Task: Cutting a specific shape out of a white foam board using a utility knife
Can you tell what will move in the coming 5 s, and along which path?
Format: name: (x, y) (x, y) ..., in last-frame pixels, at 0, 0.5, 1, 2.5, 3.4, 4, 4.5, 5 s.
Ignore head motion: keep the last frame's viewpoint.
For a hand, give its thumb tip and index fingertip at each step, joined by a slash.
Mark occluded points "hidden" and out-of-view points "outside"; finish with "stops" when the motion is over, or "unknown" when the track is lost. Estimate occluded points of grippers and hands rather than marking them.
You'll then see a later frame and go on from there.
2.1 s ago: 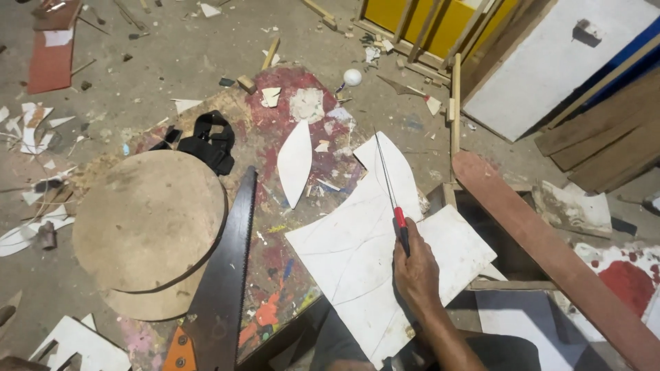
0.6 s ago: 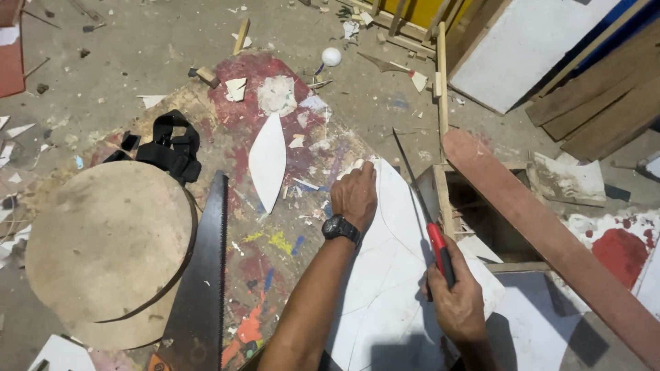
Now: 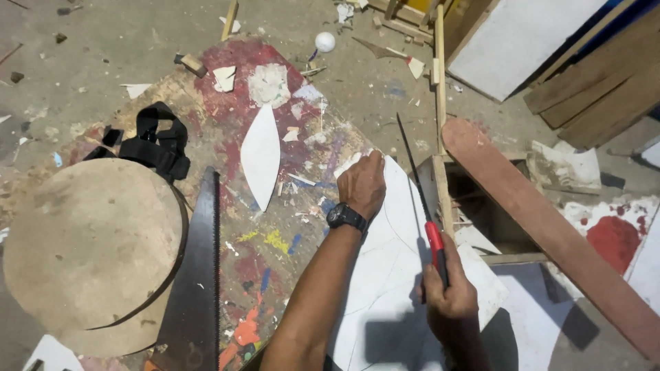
red-handled narrow saw knife: (427, 212) (410, 226) (403, 233) (388, 197) (387, 186) (408, 184) (401, 225) (389, 201)
large white foam board with pencil outlines: (400, 276) (396, 276) (395, 276) (393, 270) (394, 268) (395, 268) (395, 269) (392, 263)
left hand: (380, 161)/(378, 172) (383, 164)/(381, 159) (380, 166)/(377, 164) (377, 167)/(376, 165) stops
right hand: (433, 270)/(442, 235) (415, 276)/(421, 247) (405, 290)/(416, 256) (389, 246)/(392, 213) (389, 231)/(392, 197) (408, 232)/(415, 198) (401, 276)/(411, 242) (392, 251)/(397, 217)

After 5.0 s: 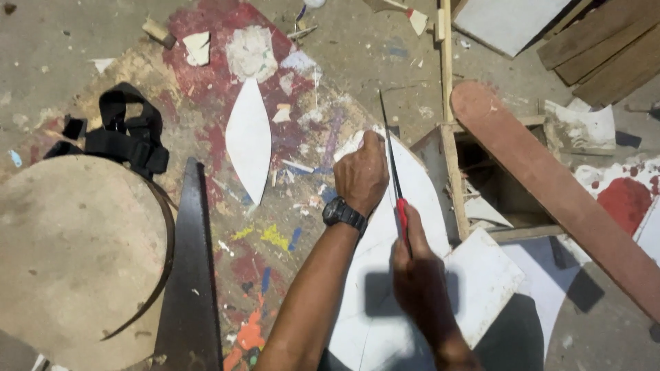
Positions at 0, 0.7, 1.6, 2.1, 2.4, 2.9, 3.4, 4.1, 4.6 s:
red-handled narrow saw knife: (398, 191) (397, 181) (398, 179) (414, 227) (404, 195) (406, 217) (393, 164) (420, 248) (393, 164)
right hand: (403, 247)/(407, 208) (400, 230)/(401, 191) (405, 231)/(408, 193) (421, 293)/(424, 252) (408, 248)/(411, 211) (411, 277)/(414, 235) (397, 213)/(404, 176) (421, 314)/(428, 270) (396, 210)/(402, 172)

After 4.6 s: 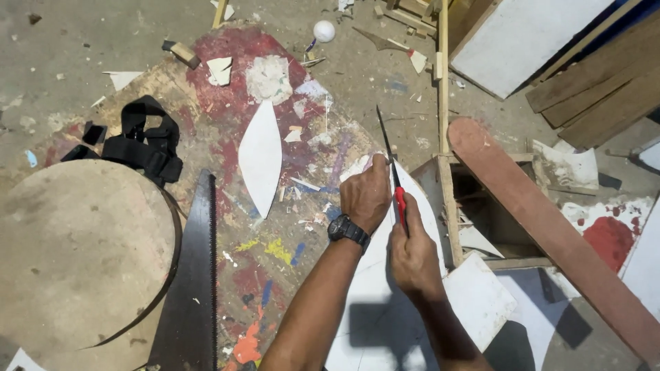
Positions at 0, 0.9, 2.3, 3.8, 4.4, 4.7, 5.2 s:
red-handled narrow saw knife: (397, 181) (397, 181) (415, 261) (408, 240) (394, 181) stops
right hand: (399, 225)/(405, 190) (400, 229)/(406, 194) (419, 312)/(420, 275) (415, 298)/(417, 257) (398, 227)/(404, 194) (396, 231)/(404, 199) (399, 230)/(408, 198)

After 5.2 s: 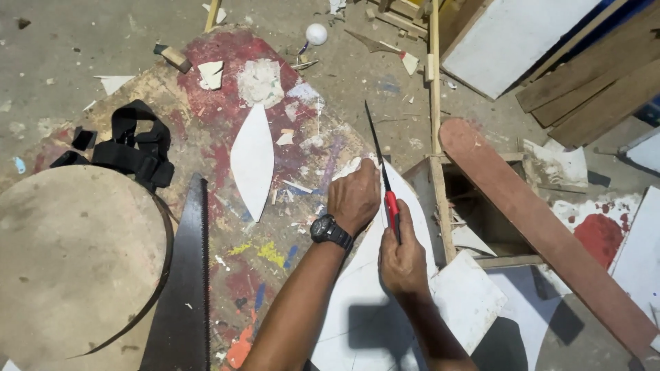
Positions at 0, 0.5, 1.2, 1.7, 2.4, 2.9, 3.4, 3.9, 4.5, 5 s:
red-handled narrow saw knife: (387, 184) (387, 183) (403, 223) (402, 234) (414, 247) (413, 246) (410, 258) (394, 204) (393, 210) (405, 261)
right hand: (390, 232)/(399, 200) (390, 228)/(399, 198) (411, 282)/(416, 244) (407, 288)/(416, 254) (420, 304)/(429, 271) (420, 303)/(427, 269) (414, 318)/(421, 277) (397, 261)/(402, 243) (395, 260)/(400, 226) (406, 319)/(412, 281)

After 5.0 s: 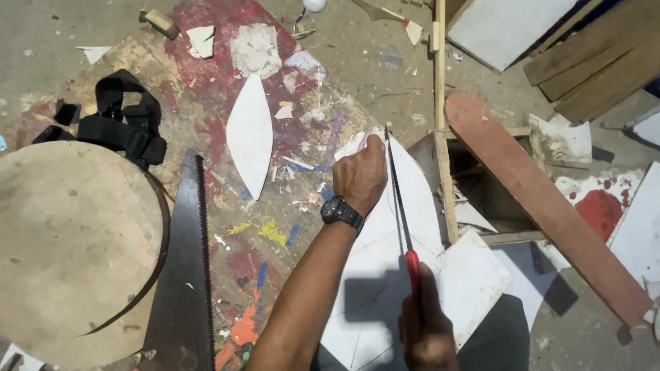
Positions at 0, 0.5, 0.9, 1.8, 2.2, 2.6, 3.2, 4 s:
red-handled narrow saw knife: (408, 241) (392, 183) (400, 215) (392, 193) (396, 188) (402, 225) (390, 175) (390, 180)
right hand: (409, 299)/(416, 261) (395, 238)/(400, 206) (407, 261)/(404, 229) (393, 249)/(399, 212) (398, 240)/(404, 201) (407, 273)/(408, 241) (393, 223)/(400, 186) (393, 221)/(401, 187)

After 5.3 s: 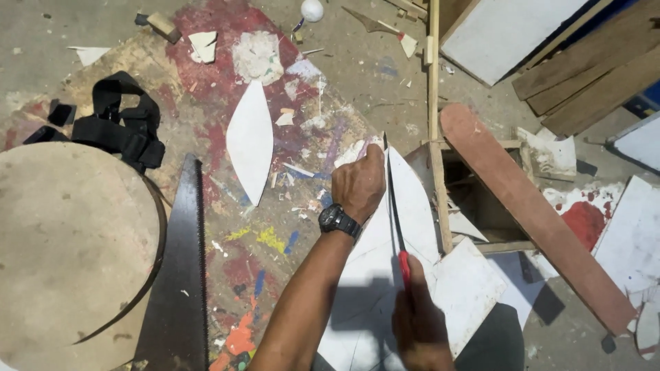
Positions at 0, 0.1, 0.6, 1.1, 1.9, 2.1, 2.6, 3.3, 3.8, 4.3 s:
red-handled narrow saw knife: (400, 242) (397, 206) (399, 206) (390, 175) (392, 216) (401, 214) (406, 207) (397, 183) (418, 242) (395, 175)
large white foam board with pencil outlines: (389, 265) (390, 264) (391, 262) (390, 262) (392, 260) (392, 260) (399, 256) stops
right hand: (405, 284)/(411, 249) (400, 253)/(404, 219) (400, 252)/(403, 219) (394, 220)/(401, 187) (395, 260)/(399, 228) (408, 263)/(410, 227) (410, 260)/(415, 221) (407, 229)/(408, 192) (430, 294)/(424, 255) (404, 218)/(405, 183)

